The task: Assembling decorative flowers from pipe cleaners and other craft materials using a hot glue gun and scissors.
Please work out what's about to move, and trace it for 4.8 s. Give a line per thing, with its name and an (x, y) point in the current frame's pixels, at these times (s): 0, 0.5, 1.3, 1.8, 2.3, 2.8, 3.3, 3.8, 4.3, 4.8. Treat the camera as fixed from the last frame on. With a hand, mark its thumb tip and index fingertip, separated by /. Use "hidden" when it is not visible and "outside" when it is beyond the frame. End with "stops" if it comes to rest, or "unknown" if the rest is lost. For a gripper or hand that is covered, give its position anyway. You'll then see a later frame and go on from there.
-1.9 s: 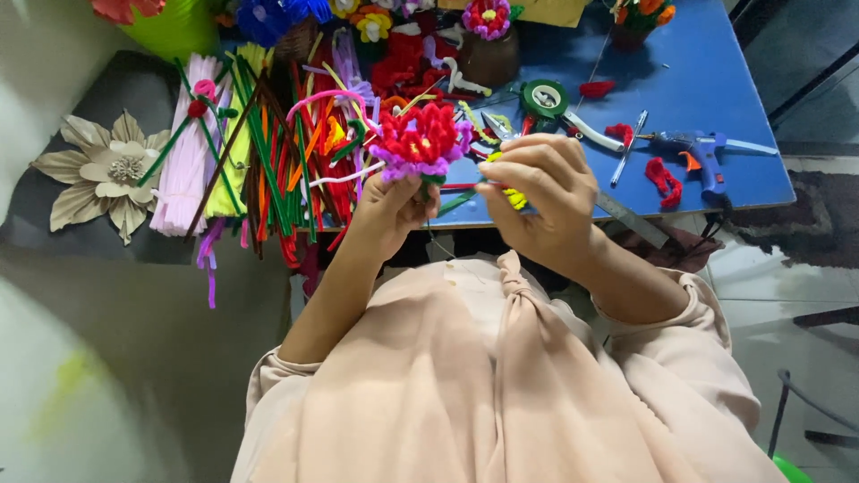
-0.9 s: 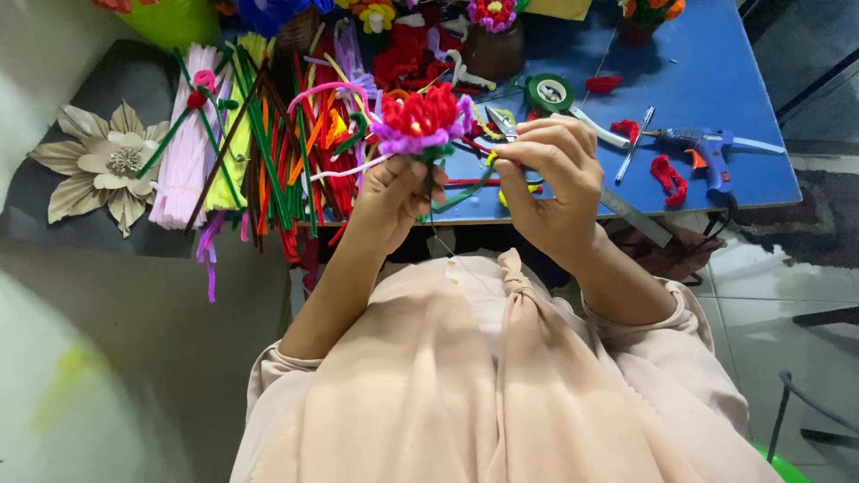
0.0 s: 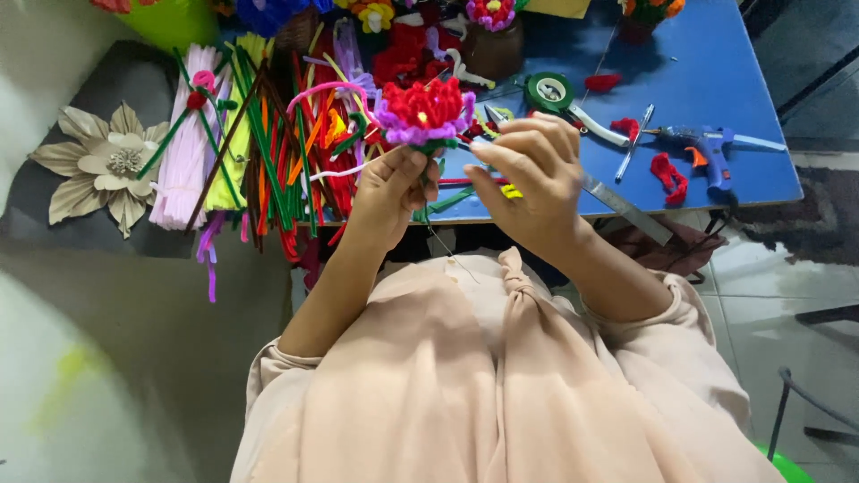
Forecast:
red and purple pipe cleaner flower: (424, 115) (422, 128) (413, 123) (420, 121) (425, 123) (420, 126) (417, 137) (436, 172) (457, 183) (457, 188)
left hand: (419, 157)/(427, 163) (434, 162)/(444, 192) (418, 165)/(439, 163) (424, 154)/(439, 181) (430, 159)/(440, 183) (430, 160)/(434, 187) (417, 168)/(430, 205) (437, 178)/(432, 182) (443, 182)/(448, 167) (446, 192)/(455, 182)
right hand: (468, 162)/(474, 147) (440, 177)/(446, 179) (463, 145)/(459, 138) (478, 140)/(472, 123) (461, 141)/(479, 146) (471, 142)/(482, 139) (454, 160)/(454, 158) (483, 192)/(484, 166) (466, 184)/(474, 184) (463, 193)/(468, 188)

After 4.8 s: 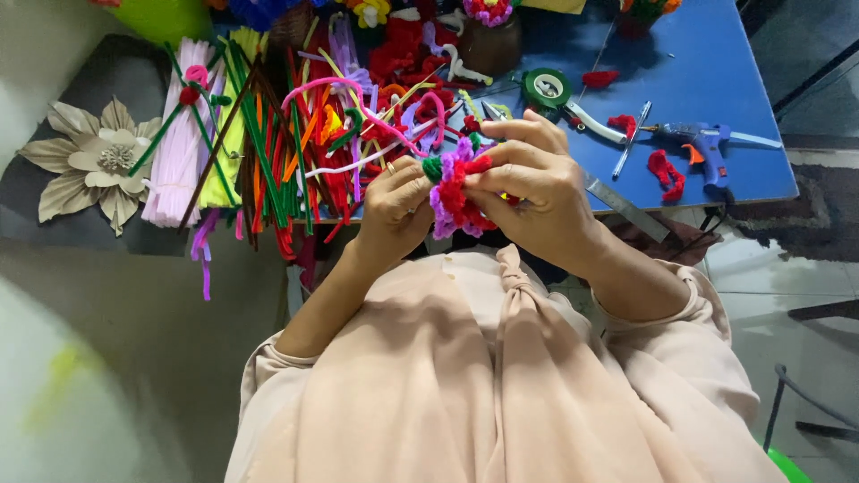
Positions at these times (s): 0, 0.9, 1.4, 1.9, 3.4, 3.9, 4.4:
red and purple pipe cleaner flower: (455, 185) (387, 132) (436, 194) (408, 179) (430, 97) (530, 179) (724, 105)
left hand: (443, 189)/(453, 180) (402, 169)/(412, 164) (419, 190)/(428, 192) (422, 195)/(423, 195) (431, 137)/(434, 146) (467, 190)/(464, 148) (399, 259)/(405, 254)
right hand: (460, 190)/(466, 185) (493, 185)/(486, 170) (479, 180)/(474, 188) (489, 164)/(471, 178) (458, 176)/(441, 157) (565, 173)/(558, 180) (729, 161)/(719, 158)

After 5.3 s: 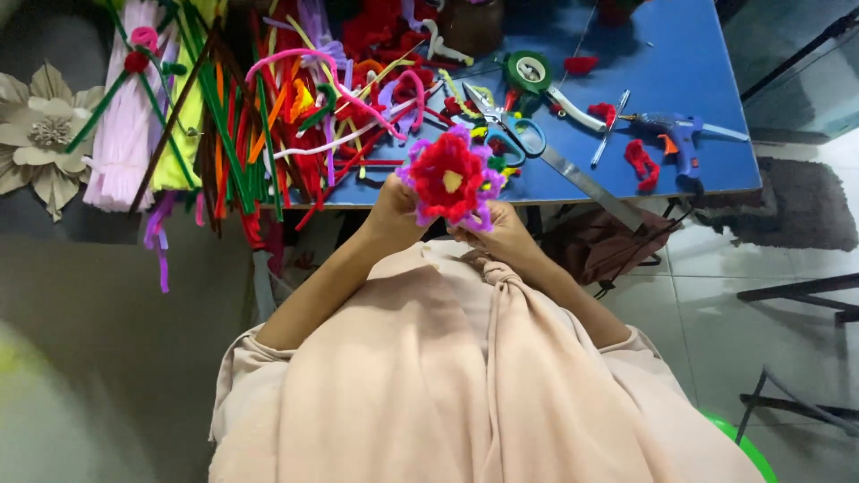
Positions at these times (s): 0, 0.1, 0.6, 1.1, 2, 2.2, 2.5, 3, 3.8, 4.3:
red and purple pipe cleaner flower: (451, 180) (452, 183) (456, 176) (457, 177) (458, 172) (458, 174) (451, 166) (436, 142) (405, 157) (358, 131)
left hand: (456, 209)/(425, 220) (451, 209)/(424, 220) (440, 182)/(449, 185) (440, 186)/(455, 177) (440, 182)/(462, 171) (444, 180)/(463, 167) (436, 181)/(452, 177) (441, 174)/(435, 169) (422, 178)/(421, 187) (396, 146)/(384, 138)
right hand: (461, 212)/(461, 218) (467, 207)/(468, 214) (480, 208)/(488, 195) (489, 195)/(488, 176) (460, 204)/(466, 191) (460, 199)/(464, 197) (479, 199)/(470, 177) (461, 210)/(454, 189) (439, 202)/(430, 202) (443, 208)/(432, 198)

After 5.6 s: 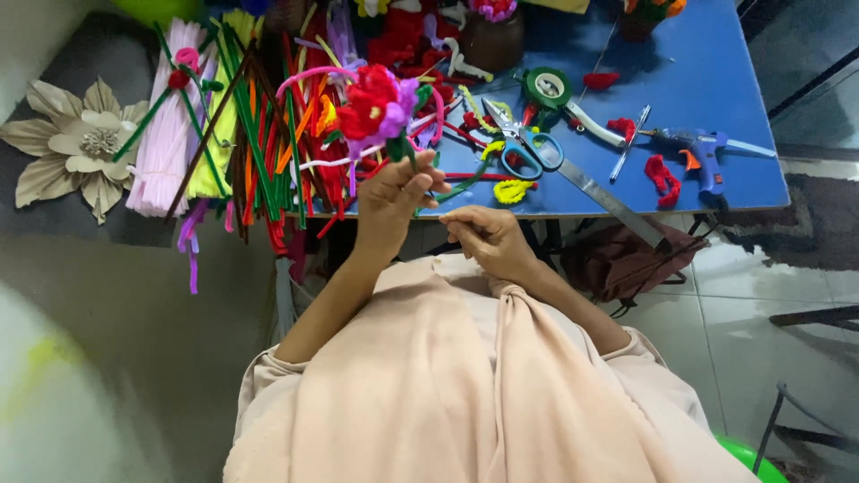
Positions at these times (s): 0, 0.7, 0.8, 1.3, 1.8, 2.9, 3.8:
red and purple pipe cleaner flower: (381, 113) (374, 125) (369, 123) (400, 126) (414, 137) (382, 108) (368, 110)
left hand: (428, 180)/(429, 155) (418, 168)/(421, 148) (419, 164)/(421, 149) (420, 174)/(425, 177) (432, 182)/(438, 194) (408, 168)/(428, 164) (407, 163)/(418, 161)
right hand: (453, 225)/(443, 221) (451, 227)/(443, 218) (451, 228)/(443, 220) (442, 239)/(432, 232) (447, 233)/(441, 227) (447, 233)/(441, 230) (460, 220)/(450, 215)

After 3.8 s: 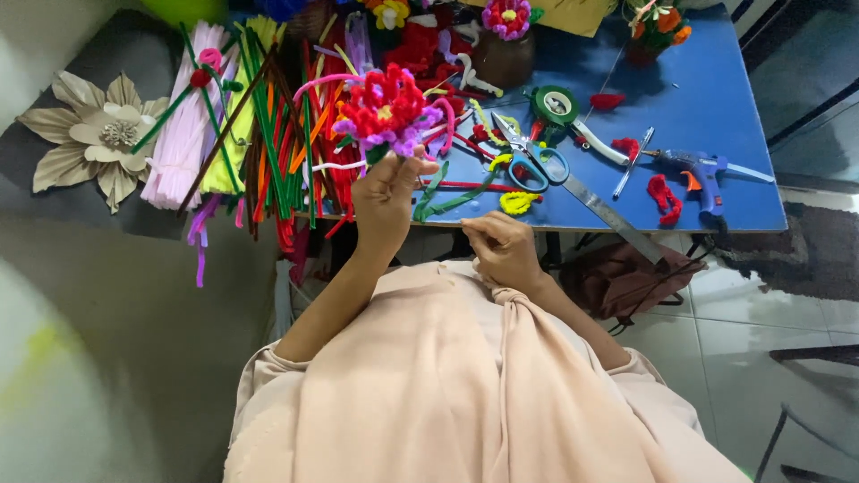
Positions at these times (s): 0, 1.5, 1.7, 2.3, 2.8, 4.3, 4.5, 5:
red and purple pipe cleaner flower: (385, 115) (374, 121) (366, 121) (390, 151) (402, 143) (657, 112) (663, 137) (567, 161)
left hand: (420, 168)/(431, 167) (399, 159)/(414, 151) (404, 159)/(414, 153) (426, 180)/(426, 179) (439, 180)/(444, 178) (405, 264)/(404, 262) (373, 261)/(376, 259) (374, 259)/(379, 257)
right hand: (466, 227)/(457, 222) (458, 247)/(448, 245) (459, 249)/(449, 245) (451, 224)/(439, 210) (450, 230)/(442, 223) (569, 217)/(566, 199) (601, 213)/(599, 201) (553, 210)/(551, 197)

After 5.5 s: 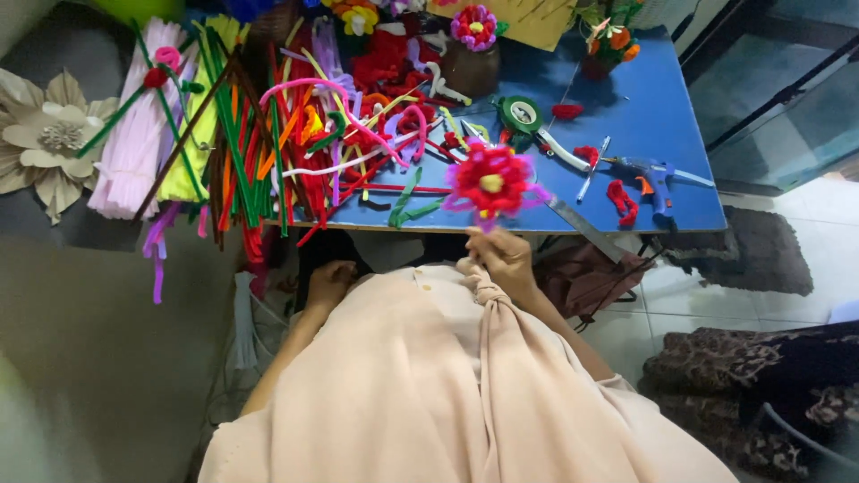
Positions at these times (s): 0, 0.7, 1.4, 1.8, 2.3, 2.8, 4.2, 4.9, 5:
red and purple pipe cleaner flower: (491, 184) (448, 182) (458, 178) (453, 175) (479, 168) (632, 37) (393, 166) (655, 53) (656, 37)
left hand: (350, 267)/(354, 265) (349, 269)/(355, 266) (349, 267)/(354, 265) (348, 268)/(354, 265) (350, 267)/(354, 264) (347, 267)/(354, 264) (403, 205)/(402, 200) (405, 255)/(409, 253) (389, 267)/(397, 267)
right hand: (478, 235)/(470, 236) (446, 251)/(437, 246) (449, 250)/(439, 243) (451, 248)/(442, 242) (464, 238)/(457, 230) (587, 177)/(583, 161) (416, 235)/(407, 225) (581, 59)/(575, 54) (576, 35)/(573, 34)

